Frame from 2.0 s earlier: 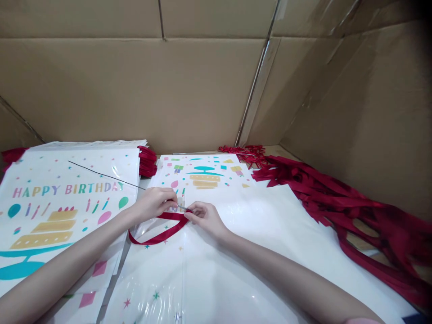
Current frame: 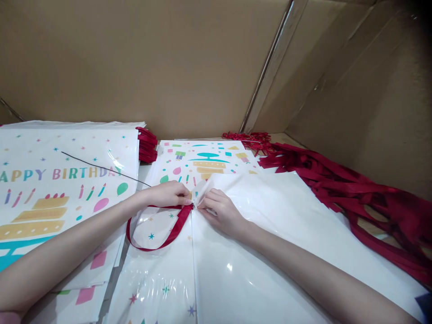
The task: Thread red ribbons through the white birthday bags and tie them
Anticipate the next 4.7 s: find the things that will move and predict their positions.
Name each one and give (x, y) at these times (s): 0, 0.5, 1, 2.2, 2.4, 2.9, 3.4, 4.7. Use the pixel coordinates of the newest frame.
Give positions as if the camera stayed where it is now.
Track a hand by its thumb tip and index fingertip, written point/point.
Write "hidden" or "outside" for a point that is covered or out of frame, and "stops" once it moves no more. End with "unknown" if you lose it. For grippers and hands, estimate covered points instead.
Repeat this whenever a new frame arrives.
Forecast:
thin metal threading rod: (128, 176) (130, 179) (129, 180) (128, 178) (126, 177) (119, 190) (119, 191) (127, 200)
red ribbon: (159, 246) (159, 247) (159, 243) (159, 240) (160, 241) (159, 238) (160, 237) (180, 207)
left hand: (192, 203)/(179, 206) (194, 204)/(180, 206) (196, 202)/(180, 203) (195, 198)/(181, 203) (192, 200)/(183, 205) (194, 201)/(187, 202) (178, 202)/(175, 200) (184, 198)/(183, 203)
right hand: (199, 207)/(201, 212) (200, 206)/(203, 212) (200, 205)/(203, 212) (201, 204)/(201, 204) (201, 205)/(199, 204) (203, 206)/(197, 204) (202, 210)/(196, 208) (199, 221)/(187, 209)

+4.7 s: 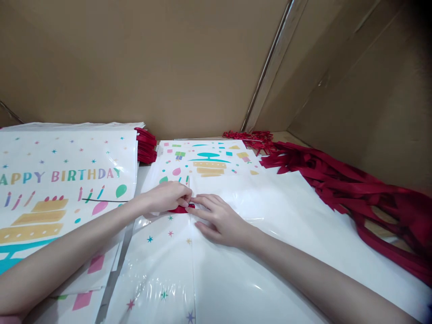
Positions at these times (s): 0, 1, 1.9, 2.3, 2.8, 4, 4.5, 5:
thin metal threading rod: (125, 202) (173, 204) hidden hidden hidden hidden hidden hidden
red ribbon: (180, 210) (174, 208) (183, 206) (187, 207) (191, 208) (310, 202) (302, 200) (302, 198)
white plastic birthday bag: (277, 250) (277, 251) (276, 250) (277, 250) (278, 252) (220, 266) (231, 269) (233, 267)
left hand: (184, 200)/(183, 205) (159, 202)/(161, 204) (169, 204)/(170, 206) (175, 202)/(178, 205) (185, 200)/(185, 204) (168, 219)/(175, 197) (167, 217)/(181, 197) (160, 212)/(179, 206)
right hand: (199, 224)/(186, 211) (199, 223)/(189, 200) (198, 224)/(189, 199) (198, 223)/(189, 199) (199, 223)/(189, 199) (177, 204)/(173, 195) (294, 192)/(293, 197) (296, 193)/(297, 196)

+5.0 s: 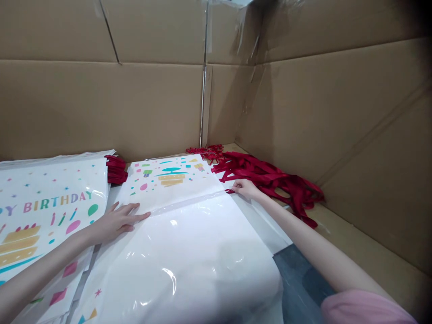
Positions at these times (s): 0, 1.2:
white plastic birthday bag: (189, 252) (179, 256)
left hand: (129, 221)/(146, 213) (133, 223)/(142, 205)
right hand: (233, 189)/(234, 191) (376, 107)/(387, 105)

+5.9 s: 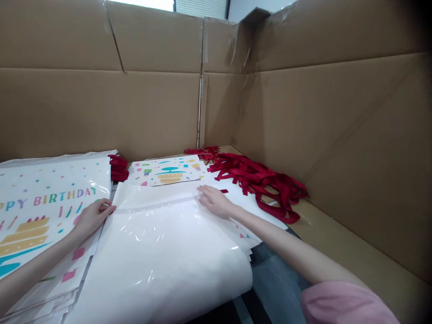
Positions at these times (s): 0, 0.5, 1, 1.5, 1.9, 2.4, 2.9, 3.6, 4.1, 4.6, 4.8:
red ribbon: hidden hidden hidden hidden (237, 169) (194, 166) (176, 175) (135, 197) (191, 165) (190, 181) (207, 176)
white plastic birthday bag: (169, 248) (164, 240) (188, 228) stops
left hand: (117, 207)/(112, 208) (143, 178)/(143, 171) (248, 178)/(245, 175) (244, 172)/(245, 171) (251, 163)/(250, 164) (194, 125)/(193, 126) unknown
right hand: (203, 198)/(199, 189) (190, 207)/(189, 192) (269, 173)/(264, 171) (270, 176)/(268, 173) (271, 173)/(269, 169) (276, 170)/(274, 167) (237, 170)/(232, 165) (176, 188)/(171, 184) (211, 161)/(223, 167) (181, 171)/(181, 173) (156, 179)/(159, 187)

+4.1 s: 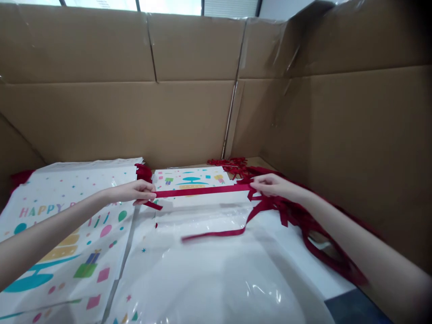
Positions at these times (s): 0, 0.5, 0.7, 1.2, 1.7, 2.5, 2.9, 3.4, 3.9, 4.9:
thin metal threading rod: (194, 194) (194, 194) (194, 194) (182, 184) (152, 187) (78, 217) (77, 221) (77, 238) (45, 246) (40, 256)
red ribbon: (226, 189) (223, 206) (244, 203) (254, 205) (249, 211) (222, 210) (218, 209) (219, 210) (229, 212) (227, 216)
left hand: (157, 196)/(145, 202) (182, 200)/(175, 207) (184, 197)/(179, 202) (185, 179)/(183, 182) (132, 189)/(133, 191) (66, 223)/(68, 223) (69, 223)/(72, 227) (76, 237)/(75, 246) (144, 210)/(139, 214) (141, 208)/(141, 209)
right hand: (251, 186)/(264, 193) (210, 191)/(210, 192) (184, 200)/(186, 208) (194, 205)/(195, 213) (190, 192)/(191, 194) (164, 194)/(166, 194) (159, 193)/(164, 188) (159, 202)/(156, 203) (149, 211)/(146, 209) (145, 217)/(146, 220)

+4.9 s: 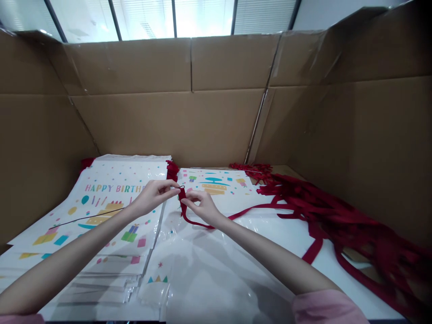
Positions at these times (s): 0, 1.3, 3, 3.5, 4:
thin metal threading rod: (118, 210) (85, 229) (38, 255) (82, 222) (124, 205)
red ribbon: (253, 208) (248, 219) (162, 203) (150, 245) (158, 259)
left hand: (180, 190)/(177, 193) (168, 204)/(168, 205) (107, 254)/(110, 258) (151, 220)/(143, 226) (175, 216)/(169, 218)
right hand: (182, 199)/(181, 203) (172, 207)/(176, 208) (160, 124)/(158, 129) (167, 193)/(162, 193) (185, 205)/(184, 206)

